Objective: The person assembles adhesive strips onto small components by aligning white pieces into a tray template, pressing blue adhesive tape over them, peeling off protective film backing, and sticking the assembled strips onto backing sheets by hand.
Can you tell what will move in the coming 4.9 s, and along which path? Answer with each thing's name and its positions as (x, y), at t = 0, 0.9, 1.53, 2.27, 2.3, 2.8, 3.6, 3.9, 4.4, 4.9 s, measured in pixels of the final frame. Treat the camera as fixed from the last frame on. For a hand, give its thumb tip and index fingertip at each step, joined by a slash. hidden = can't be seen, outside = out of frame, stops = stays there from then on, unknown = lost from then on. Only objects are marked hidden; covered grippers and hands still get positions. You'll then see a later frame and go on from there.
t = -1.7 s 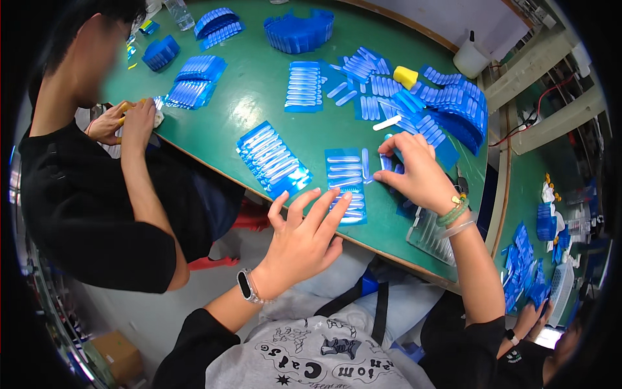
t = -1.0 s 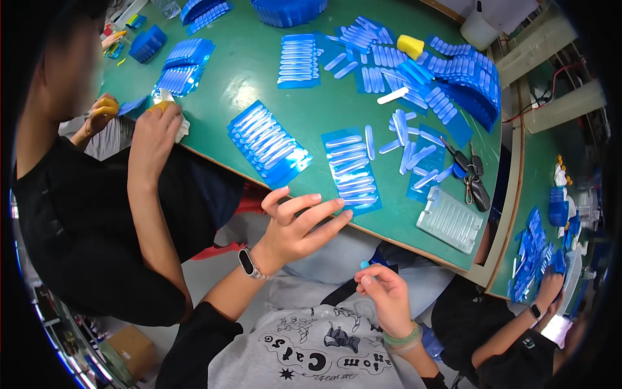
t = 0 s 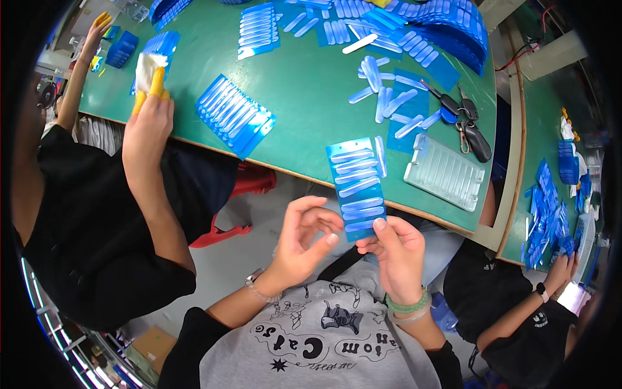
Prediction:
blue and white adhesive strip: (380, 157) (371, 155) (380, 160) (386, 170) (386, 170) (385, 170) (383, 169) (383, 169) (384, 173) (389, 176)
left hand: (339, 240)/(325, 203) (342, 237)/(338, 221) (344, 230)/(323, 193) (345, 237)/(326, 205) (345, 238)/(331, 208) (344, 238)/(333, 214) (338, 232)/(331, 216) (343, 233)/(325, 197) (342, 226)/(330, 202) (343, 228)/(336, 211)
right hand: (379, 221)/(367, 224) (368, 225)/(365, 219) (367, 222)/(366, 228) (358, 222)/(351, 215) (358, 222)/(351, 214) (356, 221)/(349, 214) (358, 220)/(349, 216) (357, 222)/(350, 215) (393, 210)/(375, 210) (382, 213)/(369, 217)

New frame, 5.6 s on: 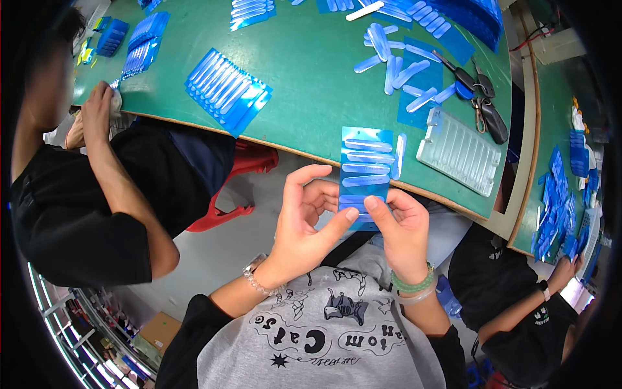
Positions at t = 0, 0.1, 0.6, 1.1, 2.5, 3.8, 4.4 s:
blue backing sheet with strips: (365, 179) (366, 180) (360, 192) (366, 190) (352, 187) (371, 196) (375, 194)
small turquoise scraper tool: (387, 219) (386, 218) (382, 216) hidden (417, 193) (388, 233) (393, 235)
blue and white adhesive strip: (399, 157) (400, 158) (396, 170) (404, 174) (389, 110) stops
left hand: (351, 207)/(329, 168) (352, 204)/(325, 163) (346, 213)/(315, 171) (348, 213)/(346, 183) (338, 213)/(333, 182) (349, 219)/(347, 199) (352, 218)/(351, 196)
right hand: (368, 201)/(364, 203) (368, 204)/(366, 207) (380, 189)/(365, 188) (386, 190)/(368, 191) (397, 199)/(402, 200) (394, 205)/(375, 208) (390, 209)/(378, 217)

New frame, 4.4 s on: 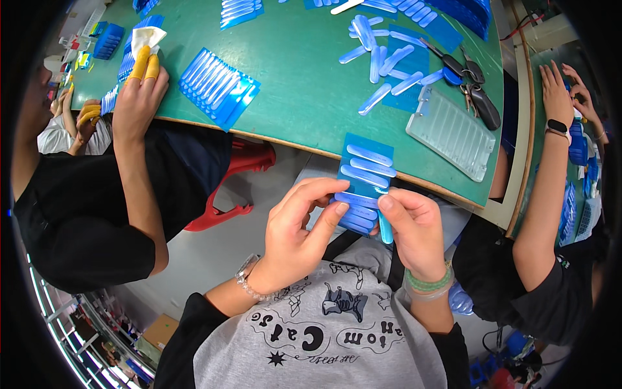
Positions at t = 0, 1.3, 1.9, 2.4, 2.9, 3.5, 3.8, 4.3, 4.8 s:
blue backing sheet with strips: (364, 184) (362, 183) (329, 179) hidden hidden hidden hidden hidden hidden
small turquoise scraper tool: (385, 226) (388, 230) (408, 152) (411, 162) (413, 170) (405, 180) (457, 228) (405, 114) hidden
blue and white adhesive strip: (374, 98) (374, 98) (374, 98) (375, 133) (387, 144) (383, 165) (424, 201) (413, 173) (401, 145)
overlapping pair of blue adhesive strips: (377, 64) (377, 64) (377, 64) (377, 64) (377, 64) (377, 64) (377, 64) (378, 95) (379, 87)
left hand: (342, 209)/(341, 186) (345, 203)/(331, 166) (321, 201)/(284, 144) (332, 209)/(353, 144) (332, 193)/(364, 137) (324, 178)/(373, 133) (319, 176)/(369, 132) (322, 175)/(366, 139) (265, 210)/(292, 175)
right hand: (381, 198)/(369, 208) (373, 202)/(370, 207) (379, 171)/(380, 151) (374, 184)/(376, 146) (369, 179)/(382, 158) (374, 180)/(379, 164) (411, 210)/(425, 201) (385, 153)/(384, 109) (401, 120)/(388, 92)

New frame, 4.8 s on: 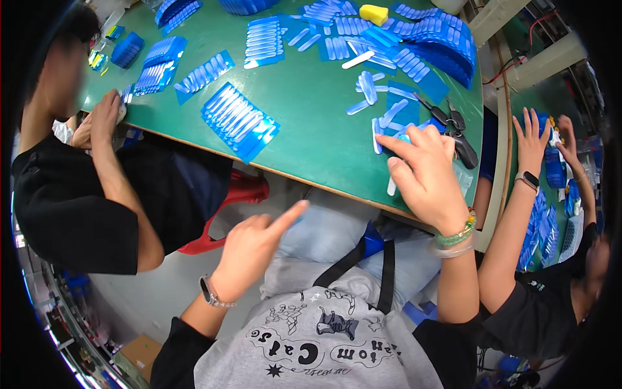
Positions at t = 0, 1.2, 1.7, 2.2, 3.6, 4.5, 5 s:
blue backing sheet with strips: hidden (402, 221) (388, 201) (406, 198) (415, 177) (406, 168) (404, 168)
small turquoise scraper tool: hidden hidden (429, 236) hidden (469, 197) (452, 234) (442, 255)
blue and white adhesive strip: (393, 184) (425, 220) (415, 262) (416, 239) (436, 196) (434, 189) (423, 206)
left hand: (268, 237)/(296, 207) (414, 239)/(414, 222) (388, 227)/(386, 222) (298, 226)/(296, 211) (408, 201)/(412, 180) (421, 215)/(413, 173) (394, 191)/(392, 188)
right hand: (394, 164)/(384, 140) (451, 211)/(439, 205) (430, 237)/(416, 233) (420, 218)/(419, 228) (438, 220)/(446, 216) (454, 198)/(447, 213) (446, 224)/(440, 227)

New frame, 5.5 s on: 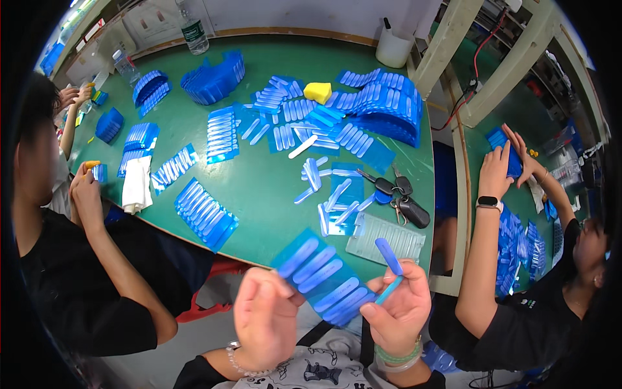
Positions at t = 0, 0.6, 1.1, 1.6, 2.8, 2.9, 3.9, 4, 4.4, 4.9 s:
blue backing sheet with strips: (323, 278) (342, 264) (355, 246) (356, 245) (348, 239) (347, 238) (345, 256) (350, 262) (354, 260) (333, 257)
small turquoise scraper tool: (389, 290) (424, 245) (395, 239) (393, 233) (388, 239) (396, 231) (439, 282) (423, 269) (426, 254) (405, 259)
blue and white adhesive strip: (389, 257) (409, 225) (359, 247) (356, 241) (352, 242) (351, 242) (349, 259) (354, 266) (357, 269) (337, 260)
left hand: (266, 280)/(286, 286) (325, 281)/(305, 206) (344, 256)/(300, 206) (349, 250)/(315, 205) (334, 233)/(302, 201) (332, 233)/(300, 201) (331, 256)/(292, 218) (335, 271)/(292, 229) (337, 276)/(289, 236) (320, 259)/(285, 225)
right hand: (358, 310)/(394, 268) (402, 261)/(414, 231) (377, 255)/(381, 254) (374, 247)/(380, 250) (376, 239)/(373, 235) (369, 249)/(373, 243) (392, 304)/(393, 290) (383, 286)/(393, 265) (373, 272)/(383, 263) (363, 276)/(371, 272)

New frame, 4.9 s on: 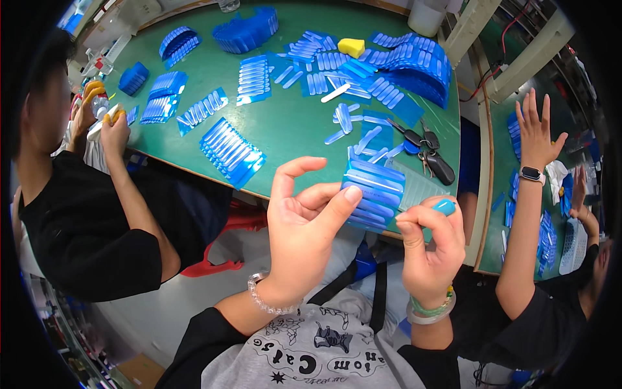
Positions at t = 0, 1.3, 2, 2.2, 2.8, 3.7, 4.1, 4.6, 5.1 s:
blue backing sheet with strips: (372, 195) (349, 204) (355, 196) (360, 189) (371, 184) (372, 185) (351, 176) (376, 175) (376, 157)
small turquoise scraper tool: (443, 208) (460, 198) (424, 231) (411, 219) (422, 178) (418, 187) (422, 203) hidden hidden
blue and white adhesive strip: (375, 199) (360, 162) (375, 204) (378, 216) (375, 187) (372, 188) hidden hidden hidden
blue and white adhesive strip: hidden hidden hidden hidden hidden hidden (347, 206) (364, 214) (382, 223)
left hand: (360, 194)/(324, 158) (342, 181)/(345, 176) (354, 196)/(347, 184) (353, 204)/(352, 193) (364, 197)/(341, 151) (367, 189)/(344, 159) (341, 173)/(313, 151) (363, 181)/(335, 143) (368, 161)/(346, 124)
right hand: (399, 222)/(407, 218) (423, 214)/(427, 214) (412, 248)/(407, 232) (395, 229)/(392, 221) (390, 197)/(393, 201) (386, 199)/(391, 200) (404, 203)/(404, 186) (375, 192)/(379, 194) (381, 168)/(385, 172)

